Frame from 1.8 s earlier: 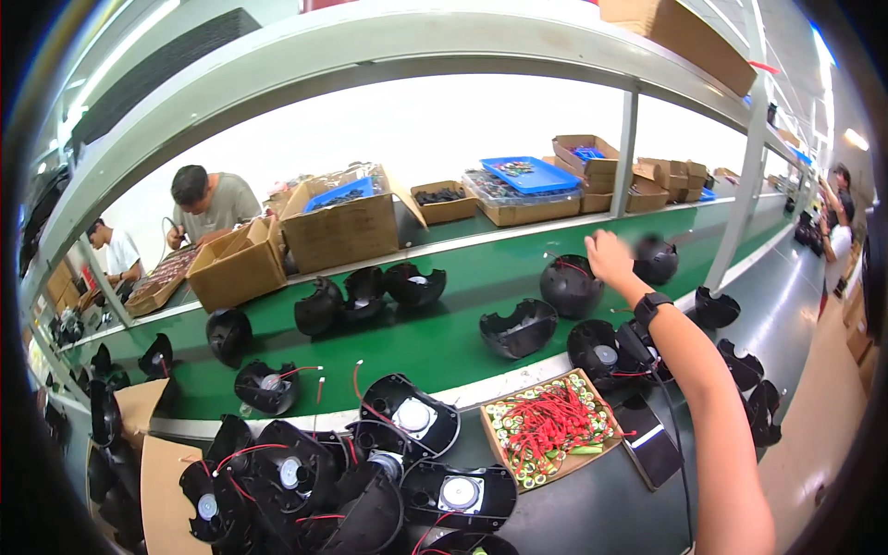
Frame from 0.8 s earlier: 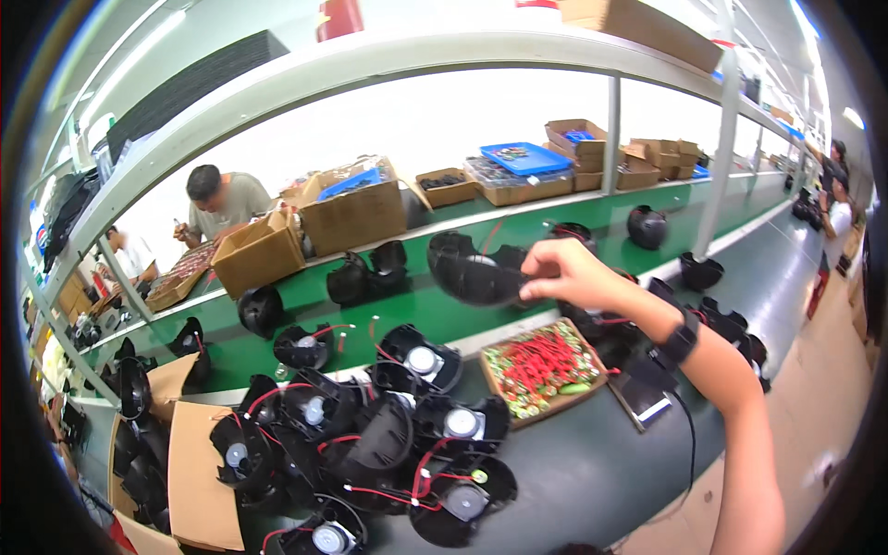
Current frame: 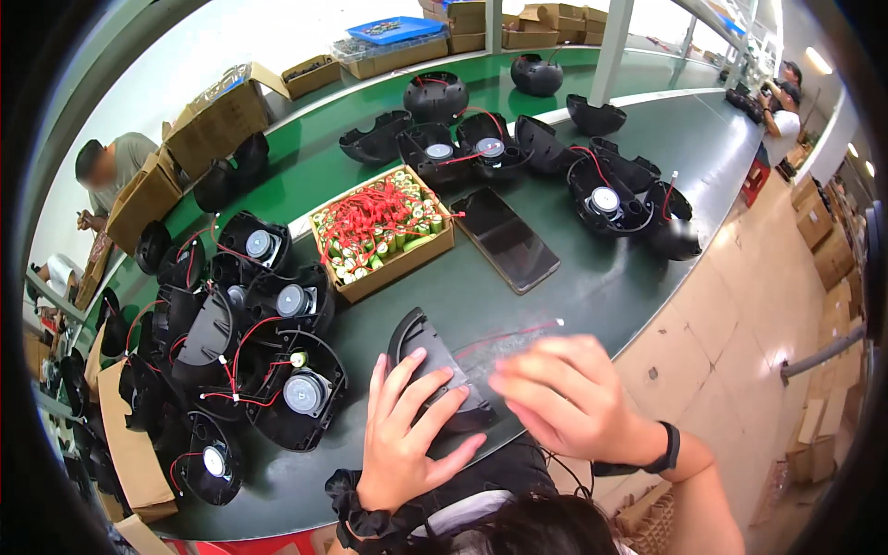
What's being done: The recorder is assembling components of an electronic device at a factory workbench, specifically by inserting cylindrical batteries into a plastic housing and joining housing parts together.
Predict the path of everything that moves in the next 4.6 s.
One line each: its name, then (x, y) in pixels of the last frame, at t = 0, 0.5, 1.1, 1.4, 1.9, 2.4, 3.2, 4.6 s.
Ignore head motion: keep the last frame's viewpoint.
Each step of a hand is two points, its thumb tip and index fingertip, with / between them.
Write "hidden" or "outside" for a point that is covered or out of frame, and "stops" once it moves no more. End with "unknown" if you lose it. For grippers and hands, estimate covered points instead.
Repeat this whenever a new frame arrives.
black housing half with speaker and wire: (433, 372) (441, 365) (438, 357) (401, 369) (408, 369) (407, 371) (404, 379) (404, 388)
green cylindrical battery with red lead: hidden hidden hidden hidden (426, 164) (492, 297) (510, 281) (442, 356)
green cylindrical battery with red lead: hidden hidden hidden hidden (417, 177) (485, 304) stops
left hand: (478, 435)/(464, 395) (487, 431)/(471, 396) (485, 434)/(471, 404) (454, 440)/(440, 410) (476, 442)/(455, 411) (473, 441)/(441, 421) (401, 414)/(394, 427) (407, 441)/(396, 449)
right hand: (518, 397)/(507, 368) (507, 387)/(505, 372) (444, 253)/(451, 245) (458, 218)/(460, 207) (466, 116)/(469, 117) (522, 338)/(516, 326) (504, 285)/(505, 269) (453, 357)/(448, 348)

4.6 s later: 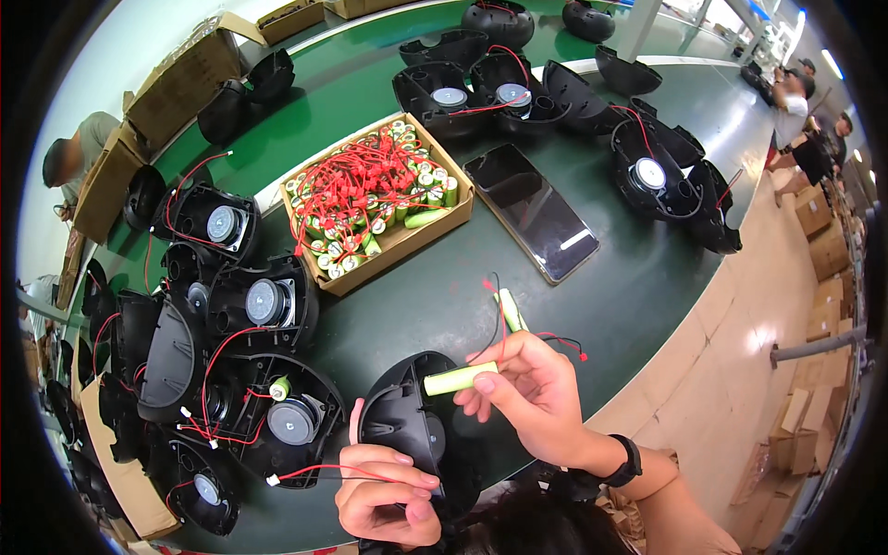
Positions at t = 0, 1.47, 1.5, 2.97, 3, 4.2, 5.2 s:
black housing half with speaker and wire: (416, 427) (429, 434) (427, 436) (437, 423) (436, 425) (426, 426) (425, 353)
black plastic cover shell: (441, 50) (441, 50) (441, 50) (441, 50) (441, 50) (441, 50) (510, 41)
green cylindrical battery with red lead: (461, 379) (464, 410) (462, 411) hidden hidden hidden hidden
left hand: (427, 497)/(410, 491) (452, 503)/(434, 507) (450, 502)/(434, 506) (487, 479)/(476, 491) (483, 480)/(471, 492) (480, 481)/(470, 496) (450, 466)/(444, 480)
right hand: (476, 381)/(468, 368) (468, 428)/(416, 375) (467, 428)/(416, 375) (480, 399)/(444, 363) (479, 401)/(443, 365) (465, 406)/(434, 372) (512, 56)/(553, 44)

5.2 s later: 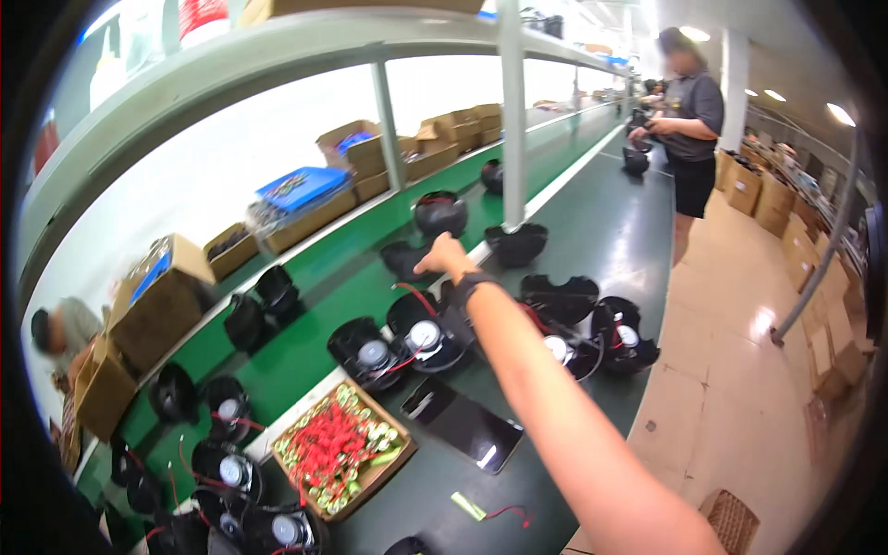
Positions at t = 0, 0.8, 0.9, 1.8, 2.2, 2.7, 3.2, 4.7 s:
black housing half with speaker and wire: (408, 547) outside outside outside outside outside outside outside
black plastic cover shell: (407, 259) outside outside outside stops
right hand: (413, 270)/(444, 240) (434, 553)/(432, 509) outside/(437, 526) (432, 554)/(402, 548) outside/(404, 550) outside/(397, 554) (468, 547)/(442, 539) outside/(432, 543)

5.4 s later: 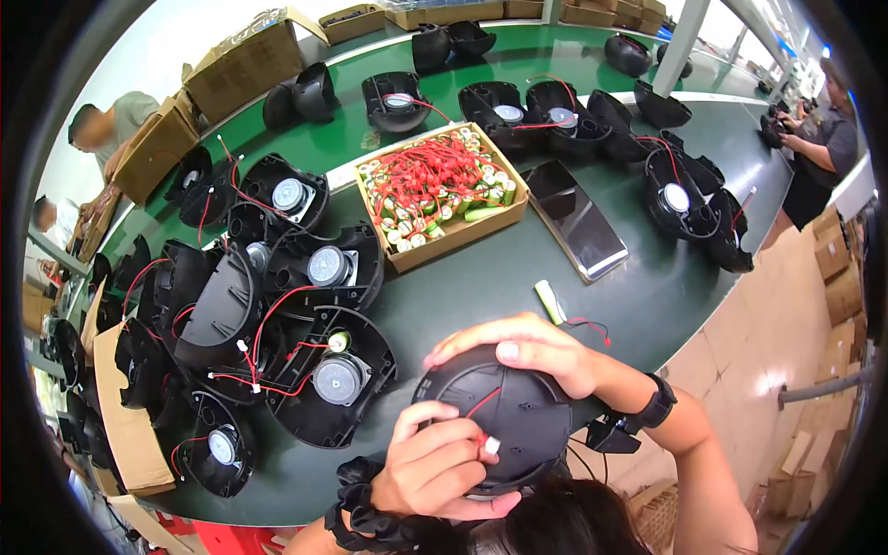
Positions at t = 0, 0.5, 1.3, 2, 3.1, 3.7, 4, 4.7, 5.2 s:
black housing half with speaker and wire: (455, 409) (459, 407) (484, 394) (548, 46) (594, 59) stops
black plastic cover shell: (524, 416) (538, 407) (573, 401) (566, 51) (603, 64) stops
pair of empty black plastic shells: (452, 44) (452, 44) (452, 44) (452, 44) (451, 13) outside outside (62, 329) (93, 415)
left hand: (513, 486)/(470, 480) (539, 501)/(392, 346) (506, 508)/(429, 306) (384, 534)/(466, 471) (358, 441)/(438, 419) (390, 487)/(467, 455) (346, 484)/(439, 459) outside/(396, 550) outside
right hand: (501, 348)/(446, 358) (586, 306)/(486, 301) (585, 487)/(535, 309) (538, 49)/(589, 49) (464, 42)/(497, 37) (533, 5)/outside (671, 24)/(651, 8) (52, 282)/(61, 251) unknown

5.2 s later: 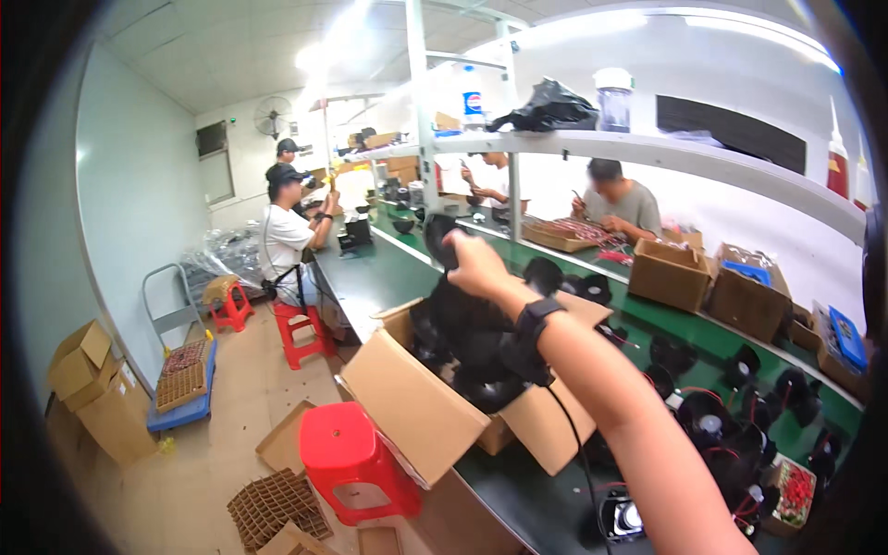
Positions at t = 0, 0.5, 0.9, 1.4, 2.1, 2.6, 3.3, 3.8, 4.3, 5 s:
pair of empty black plastic shells: (465, 312) (415, 345) hidden hidden hidden hidden hidden hidden hidden hidden
black housing half with speaker and wire: (825, 433) (825, 433) (825, 433) (825, 433) (817, 453) hidden outside outside stops
left hand: outside outside outside outside outside (647, 554)/(649, 544) unknown
right hand: (453, 270)/(448, 245) (434, 325)/(424, 295) (769, 294)/(754, 275) unknown

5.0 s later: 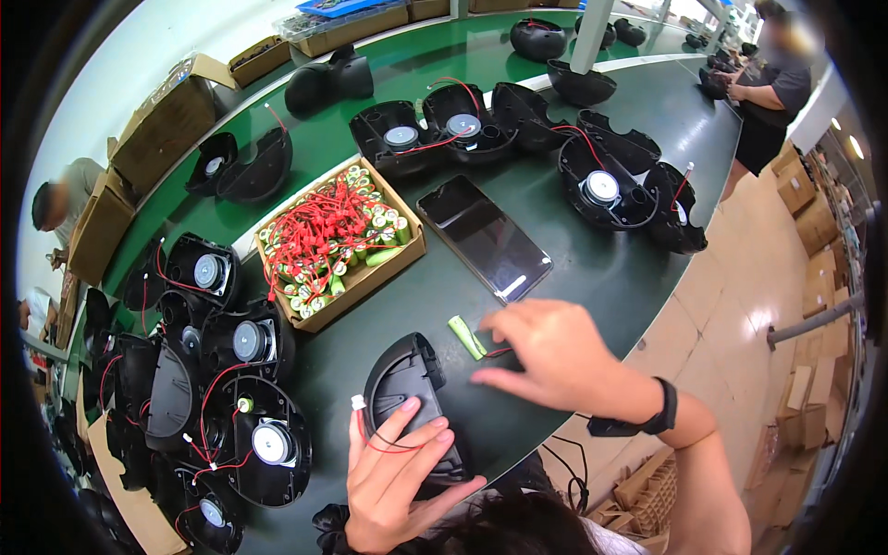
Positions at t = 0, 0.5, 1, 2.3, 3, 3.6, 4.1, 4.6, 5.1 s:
green cylindrical battery with red lead: (466, 337) (453, 388) (444, 390) (458, 387) (464, 401) (457, 400) (452, 405) (458, 410) (461, 408)
black housing half with speaker and wire: (413, 402) (395, 430) (404, 435) (405, 429) (419, 442) (421, 433) (419, 438) (419, 451) (422, 442)
left hand: (478, 478)/(446, 435) (460, 491)/(414, 460) (470, 499)/(432, 467) (464, 491)/(430, 469) (473, 496)/(446, 466) (489, 493)/(458, 458) (485, 502)/(461, 466) (493, 512)/(447, 450) (494, 511)/(452, 452)
right hand: (484, 367)/(494, 333) (479, 398)/(469, 379) (457, 403)/(444, 384) (463, 395)/(443, 342) (465, 414)/(427, 367) (493, 487)/(483, 479) (491, 408)/(466, 372) (463, 427)/(428, 390) (478, 437)/(462, 424)

